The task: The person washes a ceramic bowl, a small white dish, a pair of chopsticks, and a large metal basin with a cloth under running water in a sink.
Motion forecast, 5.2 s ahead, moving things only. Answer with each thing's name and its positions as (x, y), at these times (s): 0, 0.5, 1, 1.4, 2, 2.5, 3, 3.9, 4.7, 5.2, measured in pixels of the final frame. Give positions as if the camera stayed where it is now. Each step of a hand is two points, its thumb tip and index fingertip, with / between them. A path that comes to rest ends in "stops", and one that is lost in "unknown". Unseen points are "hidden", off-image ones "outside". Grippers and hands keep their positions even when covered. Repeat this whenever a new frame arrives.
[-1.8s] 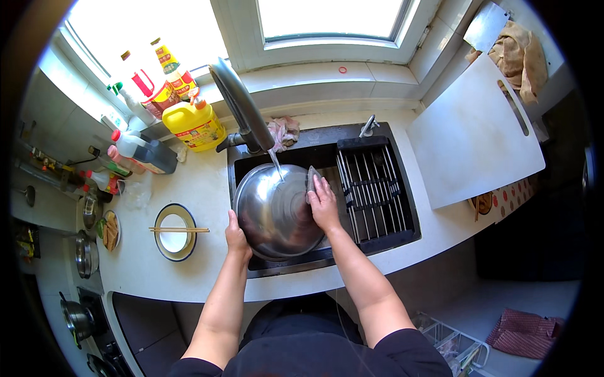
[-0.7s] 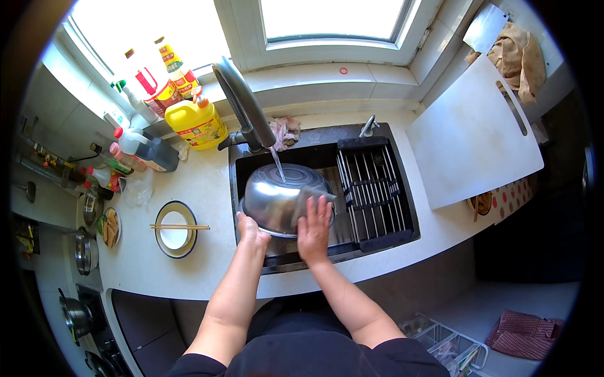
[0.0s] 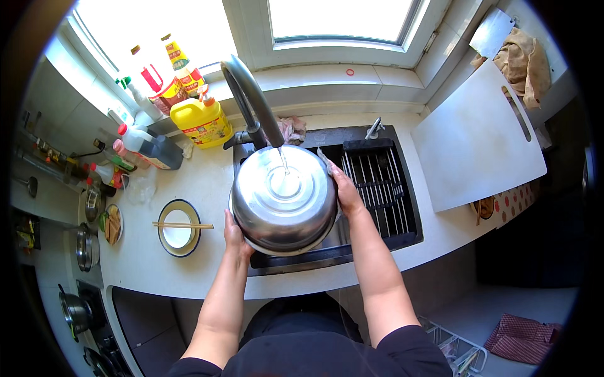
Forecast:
large steel basin: (284, 200) (278, 186) (297, 215) (282, 206) (300, 200) (287, 202) (306, 210) (322, 209) (286, 188) (328, 210)
grey dishcloth: (326, 161) (300, 212) (297, 168) (306, 180) (317, 197) (317, 218) (287, 240) (300, 173) (377, 196) (377, 196)
left hand: (227, 209)/(247, 203) (237, 198)/(255, 184) (273, 211)/(282, 223) (230, 203)/(250, 200) (263, 195)/(269, 202) (267, 229)/(274, 221) (276, 241)/(277, 225) (290, 243)/(296, 233) (257, 225)/(254, 207) (283, 217)/(281, 212)
right hand: (332, 168)/(323, 161) (299, 225)/(306, 208) (301, 171)/(301, 160) (329, 191)/(314, 199) (320, 204)/(319, 195) (317, 223)/(309, 214) (292, 247)/(288, 238) (300, 184)/(304, 175) (340, 193)/(343, 191) (362, 233)/(360, 233)

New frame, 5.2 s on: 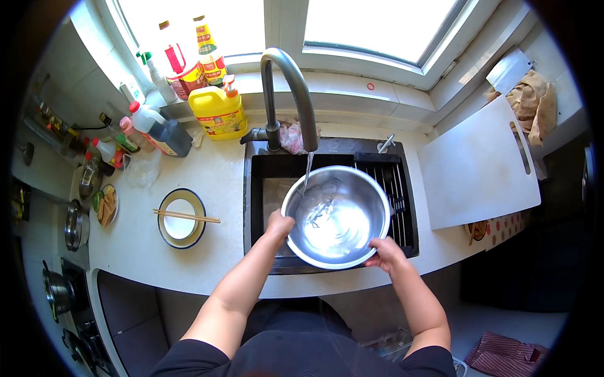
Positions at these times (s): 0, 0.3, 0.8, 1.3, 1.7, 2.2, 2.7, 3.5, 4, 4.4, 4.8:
large steel basin: (335, 217) (310, 209) (334, 207) (315, 219) (314, 219) (312, 221) (308, 223) (307, 227) (307, 229) (307, 214) (279, 215)
left hand: (290, 219)/(287, 214) (260, 180)/(245, 171) (267, 163)/(249, 146) (272, 214)/(272, 193) (267, 218)/(262, 201) (263, 223)/(257, 207) (258, 229)/(250, 213) (261, 236)/(254, 217) (260, 245)/(246, 225) (265, 248)/(243, 226) (253, 252)/(254, 247)
right hand: (367, 243)/(363, 242) (338, 240)/(334, 241) (363, 238)/(379, 214) (362, 236)/(369, 216) (362, 227)/(373, 211) (360, 225)/(373, 209) (359, 224)/(370, 209) (355, 230)/(364, 213) (359, 218)/(365, 199) (356, 211)/(353, 208) (338, 212)/(326, 192)

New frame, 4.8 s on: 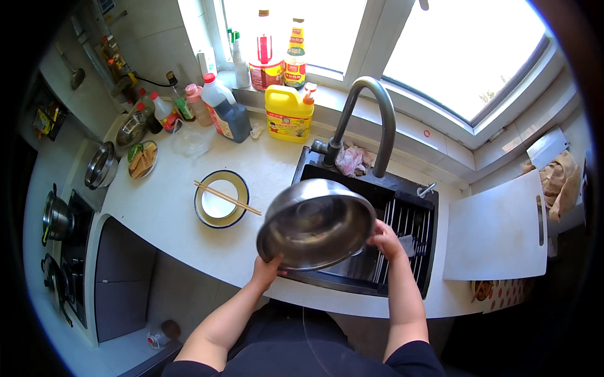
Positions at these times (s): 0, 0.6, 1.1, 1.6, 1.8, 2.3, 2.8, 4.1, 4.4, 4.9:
large steel basin: (316, 225) (305, 212) (178, 188) (156, 208) (159, 207) (155, 201) stops
clear plastic bag: (192, 142) (192, 142) (192, 142) (192, 142) (192, 142) (192, 142) (198, 141) outside outside hidden
left hand: (280, 253)/(281, 248) (265, 252)/(269, 250) (155, 234)/(165, 236) (139, 239)/(146, 245) (143, 238)/(150, 244) (151, 157)/(152, 152) (185, 135)/(188, 134) outside outside outside
right hand: (370, 238)/(364, 217) (364, 189)/(346, 184) (214, 217)/(217, 203) (179, 224)/(182, 222) (182, 223)/(185, 220) (192, 163)/(202, 146) (209, 154)/(216, 144) outside outside outside

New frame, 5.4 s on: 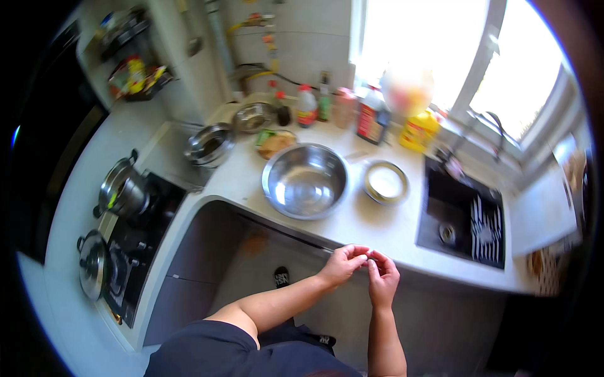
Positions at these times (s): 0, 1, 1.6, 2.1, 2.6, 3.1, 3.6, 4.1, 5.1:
steel bowl with dark bottom: (209, 143) (209, 146) (169, 149) stops
medium steel basin: hidden hidden (210, 148) (214, 151) (214, 151) (220, 130) (394, 156) (447, 196) (446, 203)
small steel bowl: (254, 118) (254, 118) (254, 118) (254, 118) (253, 120) (268, 85) (454, 186) (476, 214) (446, 228)
left hand: (363, 256)/(367, 249) (209, 167)/(209, 173) (177, 165)/(183, 163) (175, 166)/(173, 178) (210, 172)/(212, 173) (209, 157)/(209, 157) (367, 177)/(362, 168) (429, 209)/(425, 189) (435, 213)/(428, 211)
right hand: (369, 261)/(372, 252) (225, 153)/(231, 155) (227, 156)/(239, 159) (236, 148)/(243, 159) (259, 134)/(258, 137) (278, 111)/(276, 114) (447, 217)/(444, 219) (471, 237)/(480, 229) (461, 223)/(451, 224)

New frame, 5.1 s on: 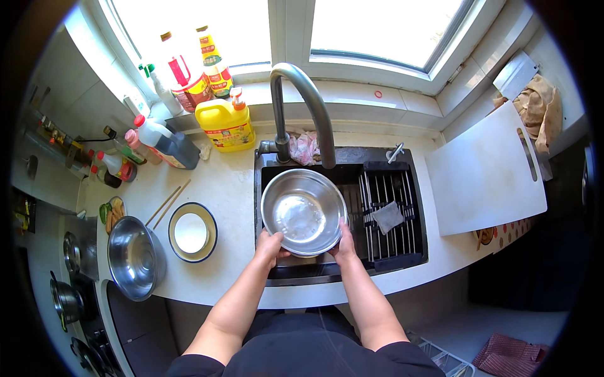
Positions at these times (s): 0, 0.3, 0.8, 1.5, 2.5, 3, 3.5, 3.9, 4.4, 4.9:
grey dishcloth: (387, 218) (387, 218) (387, 218) (385, 217) (326, 232) (306, 254) (301, 254) (332, 248) (325, 223) (312, 205)
medium steel basin: (303, 211) (315, 212) (312, 206) (317, 213) (312, 217) (307, 216) (305, 214) (314, 228) (319, 230) (331, 242)
left hand: (283, 233)/(282, 227) (275, 173)/(269, 161) (262, 159)/(253, 149) (300, 238)/(299, 233) (289, 237)/(286, 224) (282, 233)/(282, 226) (288, 244)/(284, 231) (293, 252)/(296, 248) (299, 253)/(303, 250) (309, 264)/(314, 263)
right hand: (342, 223)/(330, 224) (340, 233)/(336, 230) (336, 231)/(333, 227) (383, 221)/(387, 216) (326, 249)/(316, 238) (314, 255)/(305, 246) (311, 259)/(301, 249) (336, 254)/(328, 250) (332, 235)/(326, 223) (320, 212)/(321, 203)

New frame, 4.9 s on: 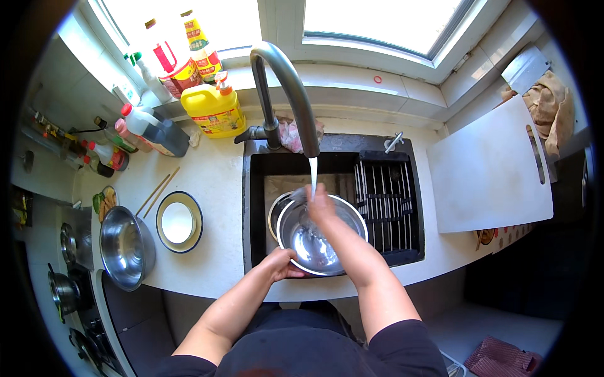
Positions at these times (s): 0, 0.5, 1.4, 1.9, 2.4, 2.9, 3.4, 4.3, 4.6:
grey dishcloth: (304, 195) (290, 210) (334, 219) (302, 200) (331, 205) (316, 177) (313, 219) (327, 198) (326, 198)
medium steel basin: (322, 235) (321, 221) (308, 224) (306, 212) (298, 190) (305, 212) (300, 211) (288, 201) (293, 200)
left hand: (298, 257)/(304, 256) (300, 251)/(304, 242) (276, 208)/(280, 200) (284, 193)/(283, 206) (264, 191)/(280, 196) (278, 195)/(294, 199) (270, 191)/(292, 196) (252, 202)/(270, 193) (258, 198)/(273, 188)
right hand: (313, 202)/(314, 192) (292, 223)/(289, 209) (335, 242)/(338, 229) (301, 219)/(306, 200) (334, 207)/(327, 201) (305, 193)/(307, 177) (306, 241)/(299, 227) (318, 210)/(323, 195) (326, 211)/(322, 204)

